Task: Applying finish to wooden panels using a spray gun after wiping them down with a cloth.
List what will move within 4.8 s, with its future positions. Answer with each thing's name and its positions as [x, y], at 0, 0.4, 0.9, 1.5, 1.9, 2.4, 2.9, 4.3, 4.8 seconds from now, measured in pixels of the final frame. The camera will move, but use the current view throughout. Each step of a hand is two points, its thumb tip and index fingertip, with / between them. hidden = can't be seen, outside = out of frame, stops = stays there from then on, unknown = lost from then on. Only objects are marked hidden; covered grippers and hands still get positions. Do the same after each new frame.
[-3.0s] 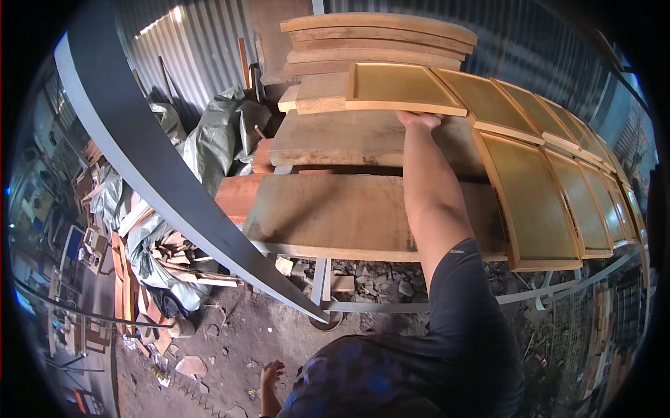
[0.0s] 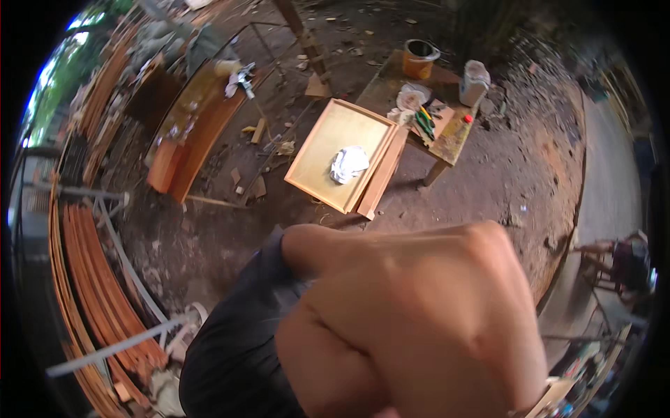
spray gun with cream cup: [241, 76] [241, 76] [235, 78] [233, 72] [267, 113] [441, 158] [458, 134] [460, 107] [442, 122]
round cream cup lid: [220, 68] [220, 68] [220, 68] [216, 48] [245, 62] [441, 98] [456, 119] [441, 90] [440, 101]
left hand: [366, 342]/[412, 395] [269, 100]/[273, 100] [252, 98]/[254, 102] [242, 104]/[243, 107] [265, 173]/[264, 174] [408, 213]/[400, 210] [456, 154]/[432, 133] [461, 132]/[450, 121] [447, 149]/[426, 142]
right hand: [423, 251]/[426, 245] [380, 204]/[382, 200] [355, 223]/[360, 223] [359, 234]/[363, 236] [422, 237]/[423, 235] [421, 188]/[422, 178] [445, 160]/[448, 152] [445, 101]/[437, 83] [419, 61]/[416, 65]

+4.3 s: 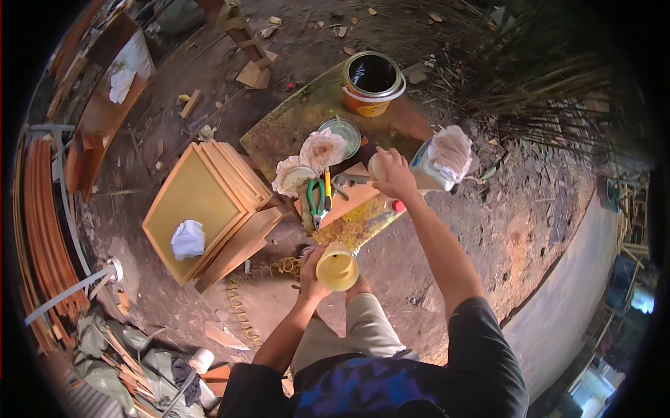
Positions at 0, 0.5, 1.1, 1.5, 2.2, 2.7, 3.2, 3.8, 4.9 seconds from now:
spray gun with cream cup: [333, 268] [299, 264] [283, 286] [275, 302] [290, 286] stops
orange can of finish: [372, 85] [364, 83] [387, 127] [372, 230] [338, 262] [321, 273] [311, 275] [306, 278] [302, 279]
left hand: [346, 270]/[335, 250] [320, 273]/[288, 255] [307, 283]/[276, 271] [304, 291]/[285, 281] [314, 278]/[293, 265] stops
right hand: [374, 188]/[378, 150] [381, 91]/[375, 93] [435, 144]/[424, 135] [417, 236]/[404, 217] [365, 266]/[360, 251] [337, 287]/[341, 264] [321, 292]/[326, 269] [315, 297]/[318, 277] [313, 297]/[313, 277]

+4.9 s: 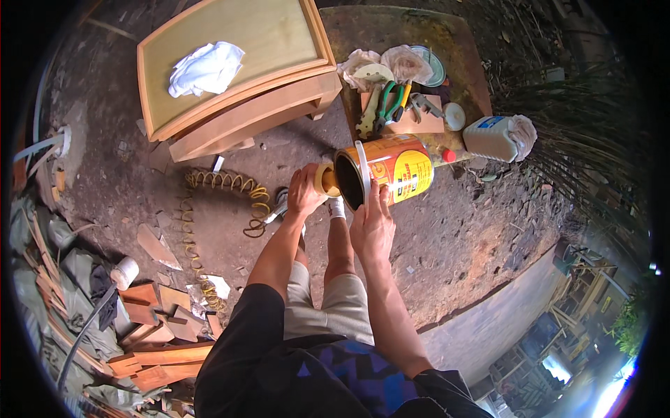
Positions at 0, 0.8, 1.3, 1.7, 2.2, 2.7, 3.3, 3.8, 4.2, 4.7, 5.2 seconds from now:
spray gun with cream cup: [322, 181] [372, 170] [404, 159] [386, 145] [397, 124] [402, 98] [399, 127] [402, 133] [391, 143] [139, 396] hidden
round cream cup lid: [453, 116] [453, 116] [453, 116] [453, 116] [453, 116] [453, 116] [453, 116] [456, 113] [498, 87] hidden hidden
orange can of finish: [384, 172] [424, 167] [485, 97] [485, 61] stops
stained pinkish rag: [405, 64] [405, 64] [405, 64] [405, 64] [408, 68] [401, 113] [392, 72] [416, 74] stops
left hand: [332, 188]/[321, 169] [362, 188]/[353, 156] [388, 186]/[360, 145] [373, 175]/[348, 142] [388, 161]/[353, 127] [384, 129]/[359, 111] [382, 159]/[349, 120] [384, 169]/[351, 125] [378, 179]/[337, 132] [181, 359]/[96, 300] unknown
right hand: [367, 206]/[380, 180] [461, 183]/[458, 165] [531, 115]/[523, 106] [506, 80]/[503, 76] [435, 83]/[433, 76] [433, 130]/[437, 119] [432, 58]/[434, 57] [450, 115]/[458, 98] [485, 121]/[485, 71] unknown

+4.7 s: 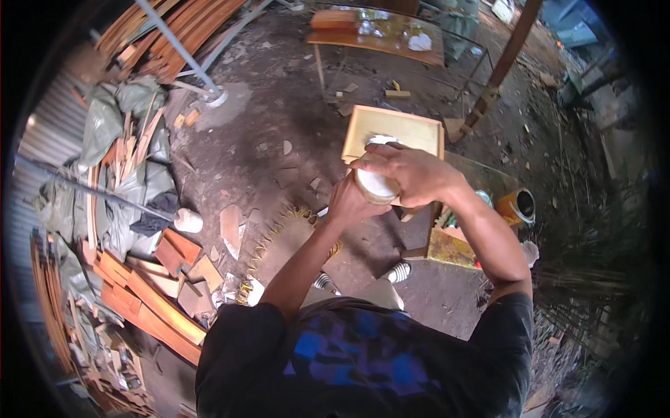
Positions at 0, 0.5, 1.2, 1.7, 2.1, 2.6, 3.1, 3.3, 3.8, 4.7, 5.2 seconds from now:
spray gun with cream cup: [371, 192] [278, 131] [296, 58] [327, 30] [382, 35] [432, 50] stops
round cream cup lid: [377, 181] [252, 112] [282, 34] [335, 16] [396, 18] [436, 33] [431, 36] [436, 34] stops
white wiping cloth: [381, 140] [381, 140] [381, 140] [381, 140] [381, 140] [381, 140] [381, 140] [381, 140] [381, 140] [391, 146] [359, 108]
left hand: [386, 205]/[367, 167] [274, 147]/[258, 108] [297, 61]/[294, 42] [320, 21]/[321, 12] [328, 23]/[340, 17] [289, 57]/[289, 60] [306, 44]/[305, 46] [310, 41]/[311, 43] [323, 48]/[330, 51] [372, 113]/[375, 115] [382, 103]/[375, 109]
right hand: [406, 196]/[358, 164] [249, 139]/[252, 93] [267, 45]/[277, 11] [296, 53]/[324, 49] [357, 39]/[371, 44] [416, 55]/[426, 63] [422, 57]/[436, 65] [420, 59]/[432, 66] [351, 77]/[357, 80] [379, 145]/[386, 147] [346, 98]/[358, 103]

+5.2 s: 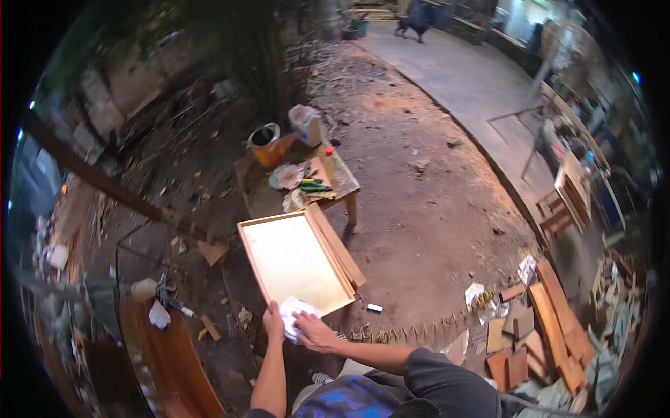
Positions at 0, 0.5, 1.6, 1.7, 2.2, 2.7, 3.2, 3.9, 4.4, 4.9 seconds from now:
white wiping cloth: [298, 317] [198, 261] outside outside [134, 343] [222, 330] [226, 375] [213, 339] [180, 406] [162, 330]
pale framed wooden panel: [293, 263] [256, 347] [184, 374] [183, 378] outside outside outside [190, 397] [181, 380] outside
left hand: [273, 301]/[280, 308] [241, 401]/[234, 394] outside outside outside outside outside outside outside/[191, 402] outside
right hand: [300, 336]/[295, 320] [207, 268]/[207, 239] outside outside [146, 332]/[139, 328] [229, 331]/[226, 321] [225, 375]/[224, 370] [233, 324]/[227, 332] [209, 416]/[181, 404] [173, 334]/[168, 325]

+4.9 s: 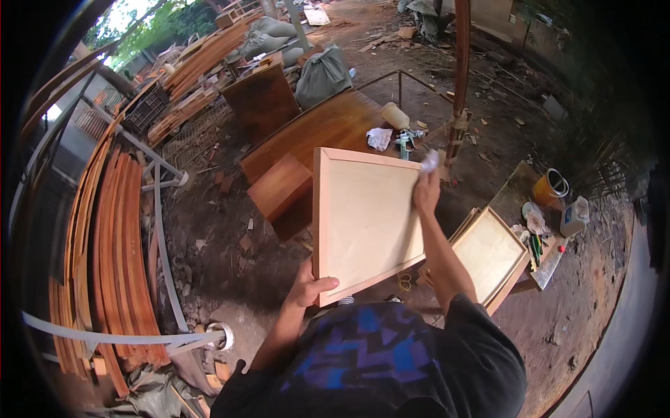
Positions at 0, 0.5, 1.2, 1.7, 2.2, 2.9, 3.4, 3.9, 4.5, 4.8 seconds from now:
spray gun with cream cup: [403, 132] [403, 132] [403, 132] [403, 132] [403, 132] [401, 132] [408, 132] [441, 135] [420, 163] [369, 179]
round cream cup lid: [386, 110] [386, 110] [386, 110] [386, 110] [386, 110] [383, 109] [388, 109] [455, 113] [459, 148] [392, 161]
white wiping cloth: [430, 162] [324, 146] [273, 218] [405, 250] [480, 278] [462, 270] stops
crumpled white rag: [379, 138] [379, 138] [379, 138] [379, 138] [379, 138] [379, 138] [379, 138] [379, 135] [395, 140] [343, 166]
pale framed wooden panel: [368, 222] [329, 228] [284, 178] [285, 178] [282, 187] [273, 198] [290, 182] [284, 184] stops
left hand: [337, 278]/[339, 246] [292, 291]/[290, 253] [226, 221]/[243, 208] [240, 207]/[249, 201] [245, 212]/[252, 212] [240, 221]/[244, 220] [260, 188]/[254, 185] [381, 137]/[378, 135] [384, 141]/[387, 139] [335, 168]/[336, 163]
right hand: [424, 172]/[425, 163] [338, 151]/[337, 141] [279, 230]/[269, 219] [405, 253]/[407, 249] [476, 280]/[480, 276] [401, 161]/[412, 163] [406, 158]/[420, 158] [426, 162]/[439, 157] [404, 193]/[404, 184] [363, 205]/[363, 200]

